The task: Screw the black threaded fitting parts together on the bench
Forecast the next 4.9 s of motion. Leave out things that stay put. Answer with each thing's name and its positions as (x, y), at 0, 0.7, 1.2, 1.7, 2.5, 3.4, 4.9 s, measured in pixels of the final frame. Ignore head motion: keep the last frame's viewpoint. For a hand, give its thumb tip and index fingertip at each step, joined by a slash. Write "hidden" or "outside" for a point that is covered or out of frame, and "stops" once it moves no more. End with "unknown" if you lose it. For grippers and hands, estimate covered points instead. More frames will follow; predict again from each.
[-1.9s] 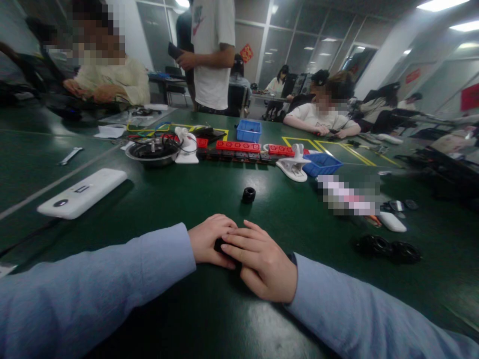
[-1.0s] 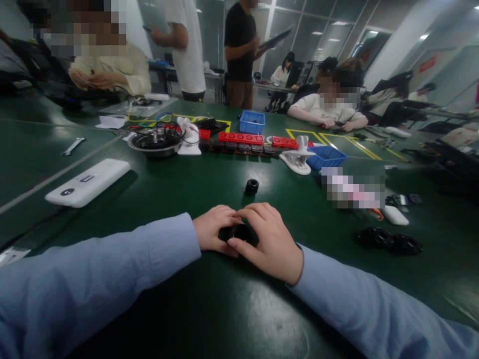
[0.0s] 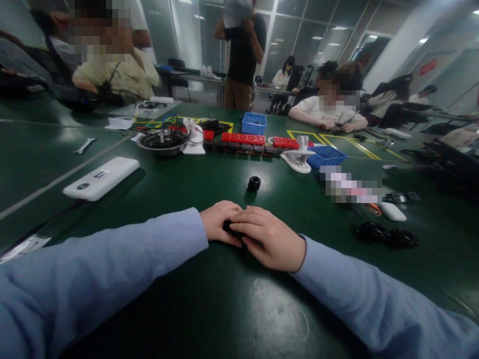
right hand: (245, 237)/(228, 233) (258, 236)/(237, 247) (250, 234)/(233, 221) (228, 237)/(240, 215) (241, 240)/(233, 224) (257, 241)/(232, 240) (232, 233)/(237, 213)

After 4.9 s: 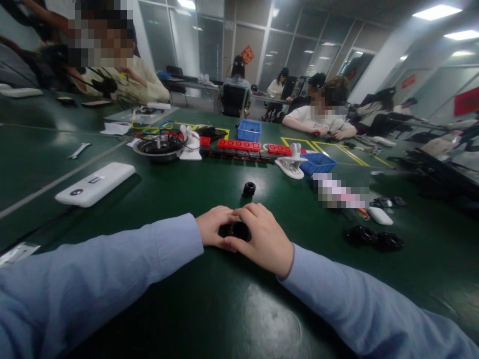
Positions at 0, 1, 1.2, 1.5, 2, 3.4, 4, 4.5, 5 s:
right hand: (227, 238)/(232, 219) (236, 241)/(225, 232) (236, 242)/(224, 234) (238, 241)/(224, 234) (238, 244)/(222, 244) (224, 235)/(236, 225) (240, 241)/(224, 234) (245, 237)/(226, 241) (252, 238)/(223, 240)

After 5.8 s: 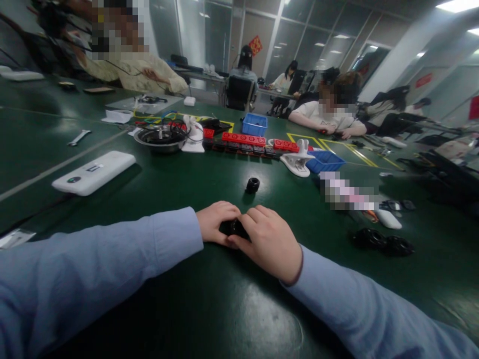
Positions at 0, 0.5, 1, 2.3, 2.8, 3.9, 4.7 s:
right hand: (231, 237)/(239, 226) (245, 238)/(229, 231) (252, 237)/(229, 232) (236, 238)/(233, 224) (245, 239)/(226, 228) (245, 239)/(224, 221) (231, 235)/(238, 226)

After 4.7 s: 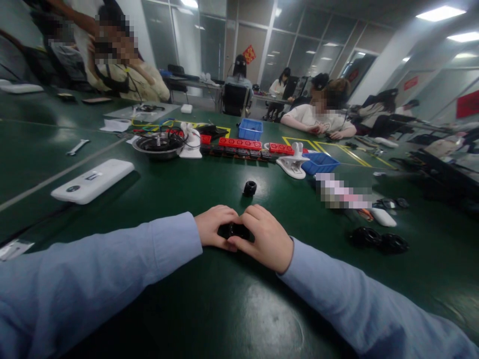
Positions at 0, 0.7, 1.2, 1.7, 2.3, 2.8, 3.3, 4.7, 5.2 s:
right hand: (229, 238)/(236, 228) (238, 243)/(229, 231) (249, 240)/(231, 243) (250, 238)/(229, 244) (234, 234)/(230, 217) (227, 241)/(235, 227) (235, 245)/(229, 228) (246, 241)/(223, 239) (236, 232)/(225, 221)

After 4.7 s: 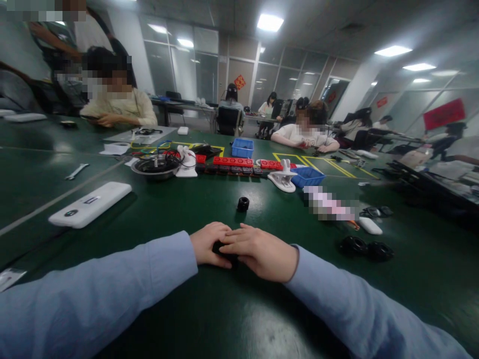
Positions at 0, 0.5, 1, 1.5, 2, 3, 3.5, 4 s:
left hand: (230, 271)/(234, 248) (230, 270)/(238, 242) (232, 270)/(234, 245) (231, 268)/(234, 246) (230, 271)/(235, 246) (231, 270)/(240, 242) (235, 263)/(239, 242) (234, 265)/(236, 249)
right hand: (239, 256)/(217, 256) (229, 247)/(219, 238) (225, 254)/(228, 242) (229, 256)/(222, 243) (234, 260)/(219, 247) (245, 259)/(218, 245) (223, 255)/(232, 234) (226, 250)/(231, 245)

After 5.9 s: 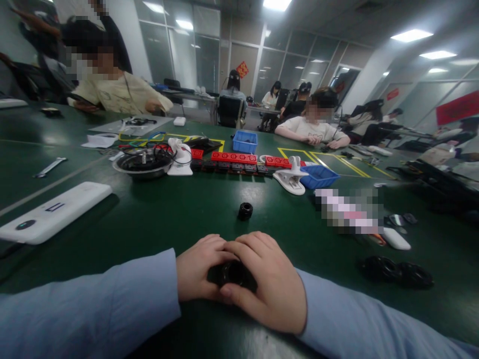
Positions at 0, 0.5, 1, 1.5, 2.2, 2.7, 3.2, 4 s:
right hand: (220, 290)/(222, 254) (222, 288)/(230, 273) (230, 293)/(220, 276) (240, 293)/(214, 297) (253, 292)/(214, 293) (213, 304)/(233, 266) (226, 288)/(232, 277) (239, 291)/(218, 294)

